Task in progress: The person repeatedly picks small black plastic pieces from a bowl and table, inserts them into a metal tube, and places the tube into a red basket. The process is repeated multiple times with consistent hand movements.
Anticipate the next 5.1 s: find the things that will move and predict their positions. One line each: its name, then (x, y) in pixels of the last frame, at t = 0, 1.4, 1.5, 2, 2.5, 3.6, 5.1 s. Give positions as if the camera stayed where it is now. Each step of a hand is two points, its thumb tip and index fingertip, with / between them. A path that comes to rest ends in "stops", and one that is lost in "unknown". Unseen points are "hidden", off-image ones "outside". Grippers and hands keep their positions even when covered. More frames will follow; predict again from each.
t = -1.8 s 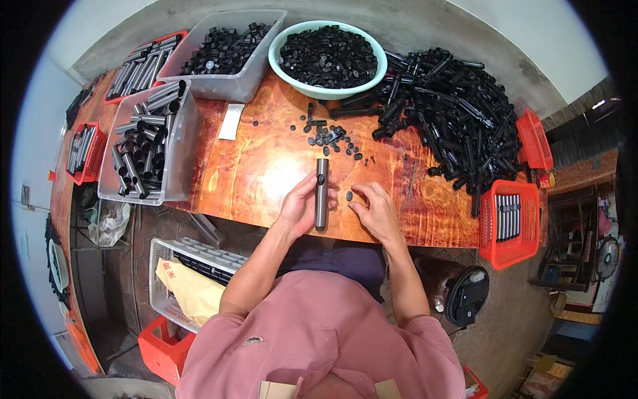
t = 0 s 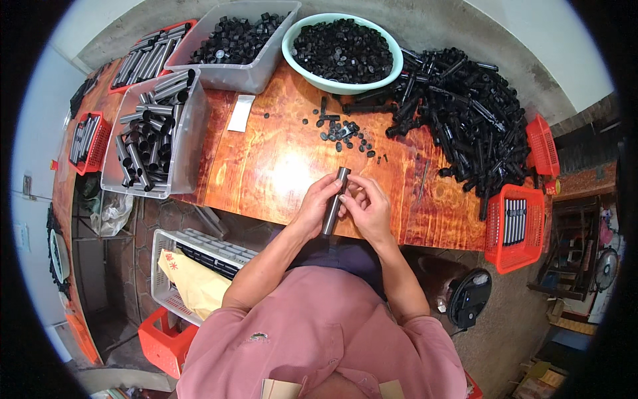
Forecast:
left hand: (339, 179)/(347, 176) (332, 175)/(345, 181) (332, 176)/(347, 180) (343, 204)/(342, 180) (345, 200)/(350, 182) (347, 208)/(345, 195) (341, 209)/(337, 197)
right hand: (345, 195)/(349, 181) (355, 199)/(353, 197) (354, 199)/(353, 197) (369, 192)/(365, 187) (361, 194)/(359, 181) (346, 163)/(350, 161) (349, 165)/(350, 164)

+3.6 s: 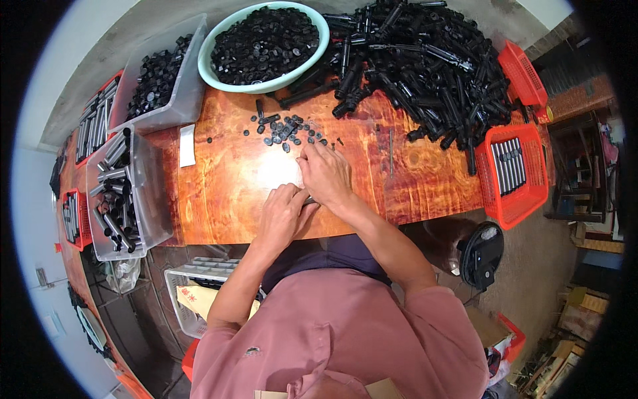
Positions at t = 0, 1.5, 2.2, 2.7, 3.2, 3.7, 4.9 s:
metal tube with side slot: (297, 202) hidden hidden (284, 193) (282, 198) (284, 198) (301, 211)
left hand: (316, 207)/(310, 194) (311, 209)/(304, 198) (312, 212)/(307, 201) (274, 169)/(292, 167) (267, 175)/(289, 170) (269, 176)/(290, 172) (293, 190)/(310, 188)
right hand: (302, 160)/(306, 156) (305, 162)/(306, 160) (307, 164)/(310, 156) (321, 152)/(321, 154) (309, 190)/(309, 182) (319, 176)/(321, 168) (309, 202)/(305, 190)

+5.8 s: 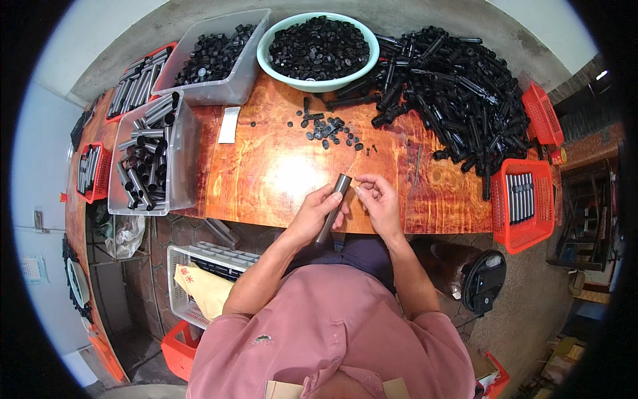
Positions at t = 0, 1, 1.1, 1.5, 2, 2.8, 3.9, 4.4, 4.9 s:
metal tube with side slot: (333, 209) (327, 188) (328, 189) (327, 191) (328, 191) (329, 192) (301, 172) (302, 179) (300, 178)
left hand: (339, 192)/(348, 191) (339, 194)/(339, 177) (340, 196)/(339, 179) (339, 196)/(337, 183) (339, 201)/(337, 189) (339, 200)/(336, 187) (293, 150)/(310, 154) (299, 155)/(312, 163) (290, 155)/(311, 160)
right hand: (356, 189)/(357, 179) (357, 186)/(355, 173) (357, 185)/(354, 172) (335, 149)/(343, 140) (335, 152)/(341, 154) (339, 150)/(343, 143) outside (345, 226)/(347, 205) (347, 211)/(349, 200)

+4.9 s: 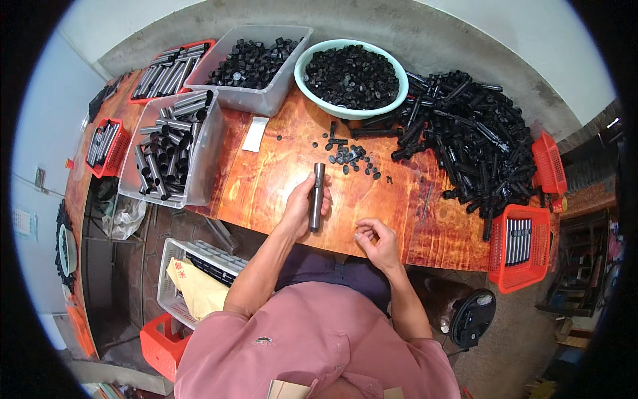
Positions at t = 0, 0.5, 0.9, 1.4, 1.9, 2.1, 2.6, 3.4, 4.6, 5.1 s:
metal tube with side slot: (317, 197) (338, 205) (445, 216) (538, 240) (531, 239) stops
left hand: (312, 172)/(330, 181) (341, 194)/(345, 189) (369, 213)/(373, 199) (364, 220)/(365, 218) (361, 219)/(363, 220) (362, 219)/(362, 220) (363, 220)/(365, 220) (371, 226)/(372, 220) (156, 173)/(142, 164) (179, 184)/(173, 167)
right hand: (357, 234)/(360, 224) (340, 237)/(349, 219) (435, 239)/(447, 225) (537, 253)/(538, 249) (531, 249)/(530, 244) (538, 254)/(538, 253) (535, 251)/(535, 252) (552, 222)/(555, 217) (388, 228)/(383, 221) unknown

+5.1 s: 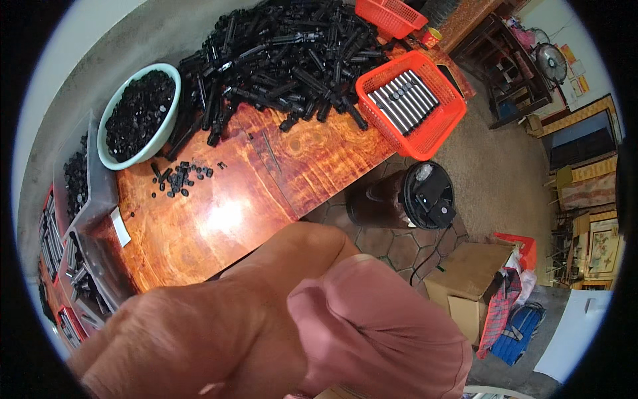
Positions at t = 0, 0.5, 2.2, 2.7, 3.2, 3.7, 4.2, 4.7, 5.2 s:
metal tube with side slot: hidden (168, 268) (220, 217) (221, 219) (202, 228) (205, 229) (205, 219) (202, 220) (180, 218)
long black plastic insert: (356, 116) (356, 116) (356, 116) (356, 116) (356, 116) (346, 109) (238, 206) (232, 218) (232, 236)
left hand: (111, 320)/(102, 311) (158, 269)/(160, 246) (202, 235)/(205, 219) (205, 213)/(214, 200) (188, 221)/(198, 206) (191, 223)/(200, 208) (200, 213)/(202, 198) (191, 214)/(196, 200) (165, 220)/(170, 206)

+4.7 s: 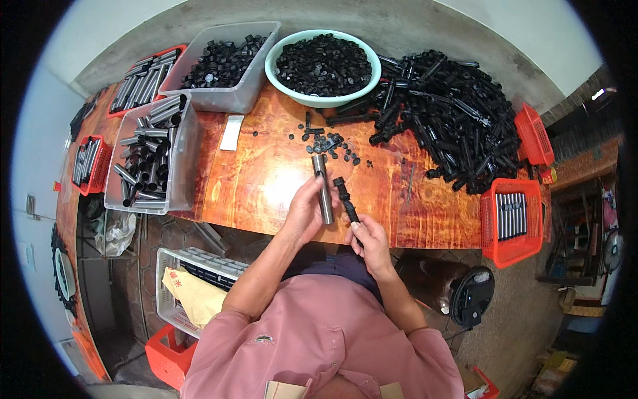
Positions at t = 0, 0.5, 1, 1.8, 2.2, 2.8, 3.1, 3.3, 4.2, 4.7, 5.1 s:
metal tube with side slot: (323, 190) (302, 172) (309, 171) (335, 167) (348, 172) (367, 184) stops
long black plastic insert: (350, 208) (337, 221) (340, 224) (350, 228) (342, 239) (343, 246) stops
left hand: (320, 178)/(330, 171) (287, 162)/(301, 156) (297, 161)/(312, 151) (354, 213)/(349, 183) (351, 219)/(355, 200) (356, 225)/(362, 213) (356, 222)/(365, 218) (354, 221)/(364, 219) stops
right hand: (355, 222)/(345, 218) (343, 237)/(345, 228) (341, 234)/(343, 222) (344, 231)/(349, 214) (386, 208)/(384, 200) (367, 192)/(358, 193) (367, 196)/(359, 194) stops

